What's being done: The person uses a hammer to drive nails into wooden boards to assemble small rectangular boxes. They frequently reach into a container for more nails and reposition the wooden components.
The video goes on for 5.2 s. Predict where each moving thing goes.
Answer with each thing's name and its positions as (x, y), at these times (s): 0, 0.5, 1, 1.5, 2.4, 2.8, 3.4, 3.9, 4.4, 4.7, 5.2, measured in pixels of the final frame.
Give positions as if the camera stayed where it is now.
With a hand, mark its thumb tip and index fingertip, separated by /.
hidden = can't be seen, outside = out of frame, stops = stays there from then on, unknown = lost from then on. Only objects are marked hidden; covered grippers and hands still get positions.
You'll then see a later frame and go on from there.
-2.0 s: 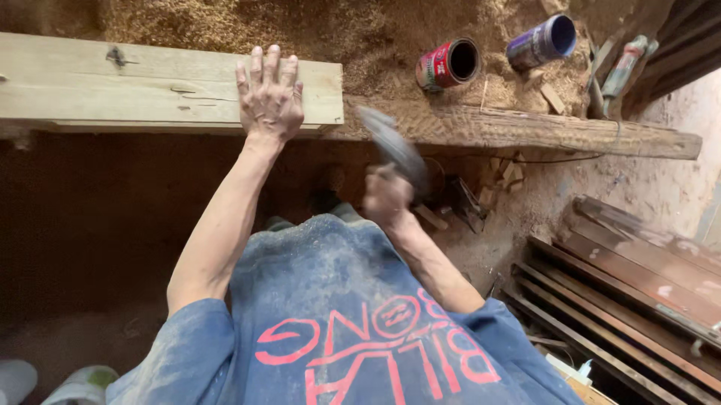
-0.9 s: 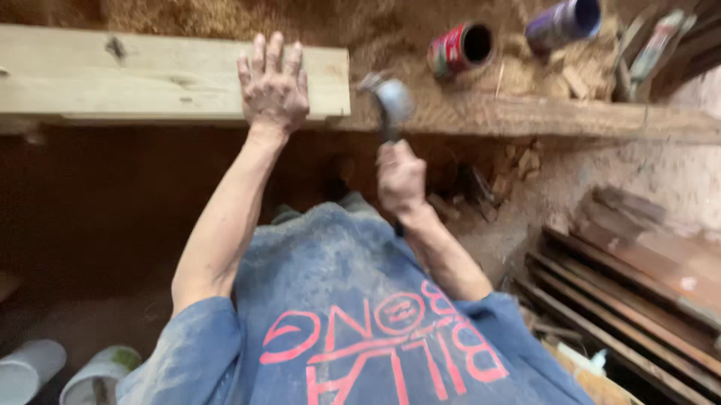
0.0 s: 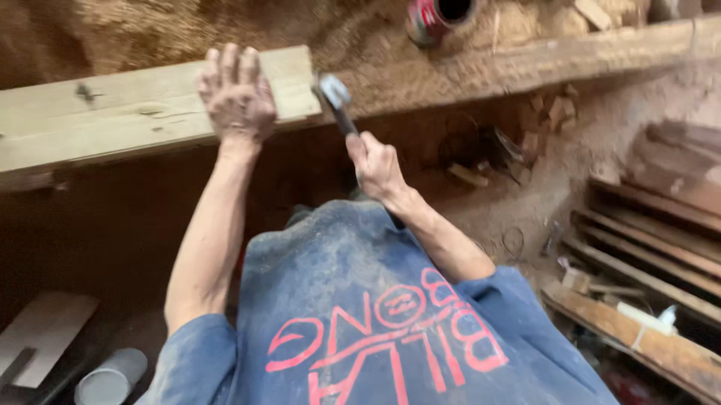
pale rectangular wooden box frame: (141, 113) (167, 103) (164, 108) (182, 99) (171, 102) (152, 102) (155, 111) (233, 111) (223, 127) (230, 123) (240, 112)
steel claw hammer: (350, 133) (356, 137) (416, 136) (379, 154) (364, 127) (349, 138) (397, 144) (438, 125) (399, 142) (482, 111) (441, 114)
left hand: (262, 82)/(248, 55) (273, 73)/(258, 47) (271, 65)/(247, 73) (283, 54)/(259, 73) (287, 59)/(266, 75) (290, 56)/(271, 76) (272, 75)/(236, 90) (326, 71)/(289, 102) (315, 77)/(285, 91) (324, 70)/(293, 103) (346, 66)/(312, 97)
right hand: (354, 146)/(358, 158) (361, 143)/(365, 154) (426, 127)/(406, 138) (390, 143)/(369, 156) (365, 116)/(353, 137) (383, 110)/(369, 129) (403, 127)/(386, 145) (453, 114)/(431, 119) (405, 119)/(390, 140) (488, 97)/(465, 108) (455, 103)/(436, 121)

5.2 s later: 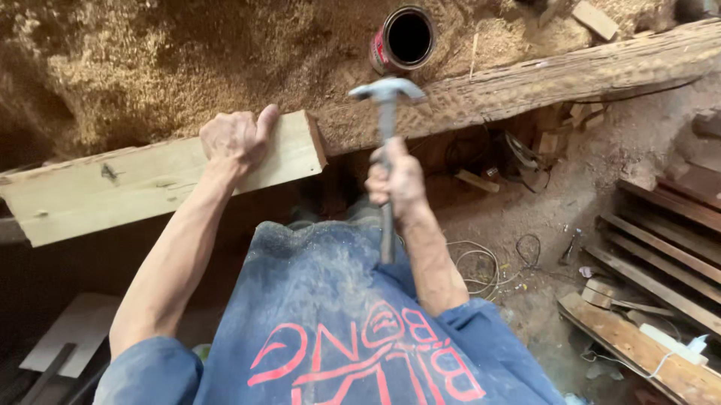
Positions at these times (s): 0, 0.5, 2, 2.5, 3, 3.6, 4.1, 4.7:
pale rectangular wooden box frame: (161, 180) (167, 183) (180, 170) (181, 170) (185, 150) (162, 177) (128, 133) outside
steel claw hammer: (386, 155) (355, 178) (424, 178) (374, 188) (403, 140) (382, 113) (387, 120) (392, 127)
left hand: (275, 112)/(248, 145) (286, 106)/(257, 146) (285, 174)/(260, 177) (289, 172)/(262, 177) (260, 174)/(239, 169) (166, 193)/(142, 221) (102, 171)/(48, 188) (12, 173)/outside
right hand: (401, 143)/(382, 163) (358, 155)/(349, 182) (432, 163)/(419, 159) (373, 176)/(365, 171) (396, 143)/(403, 136) (385, 108)/(404, 93) (316, 64)/(327, 41) unknown

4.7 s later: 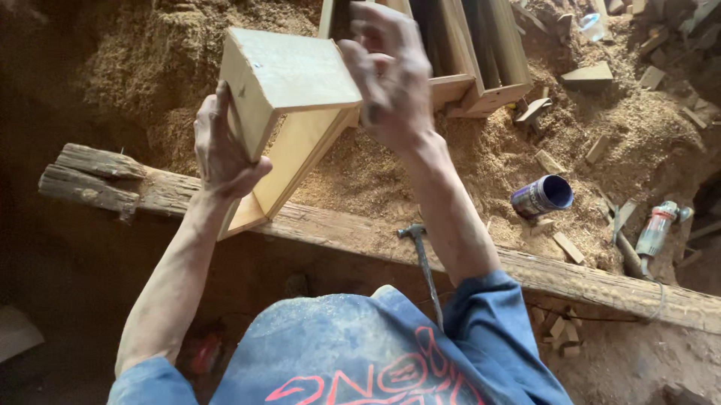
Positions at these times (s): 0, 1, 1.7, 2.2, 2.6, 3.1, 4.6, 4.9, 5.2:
pale rectangular wooden box frame: (282, 129) (314, 156) (285, 210) (267, 204) (244, 203) (246, 205) (310, 194) stops
small bunch of nails: hidden hidden hidden hidden hidden hidden (465, 194) (445, 200) (389, 251)
left hand: (264, 153)/(220, 88) (313, 194)/(302, 121) (322, 242)/(355, 214) (324, 263)/(333, 220) (327, 256)/(321, 225) (329, 254)/(319, 225) (392, 267)/(393, 256) (400, 261)/(396, 251) (394, 254)/(392, 245)
right hand: (350, 53)/(364, 13) (354, 78)/(341, 68) (442, 216)/(437, 216) (436, 209)/(436, 208) (431, 214)/(434, 213) (433, 217)/(436, 215) (471, 187)/(471, 198) (452, 194)/(454, 204) (387, 242)/(394, 248)

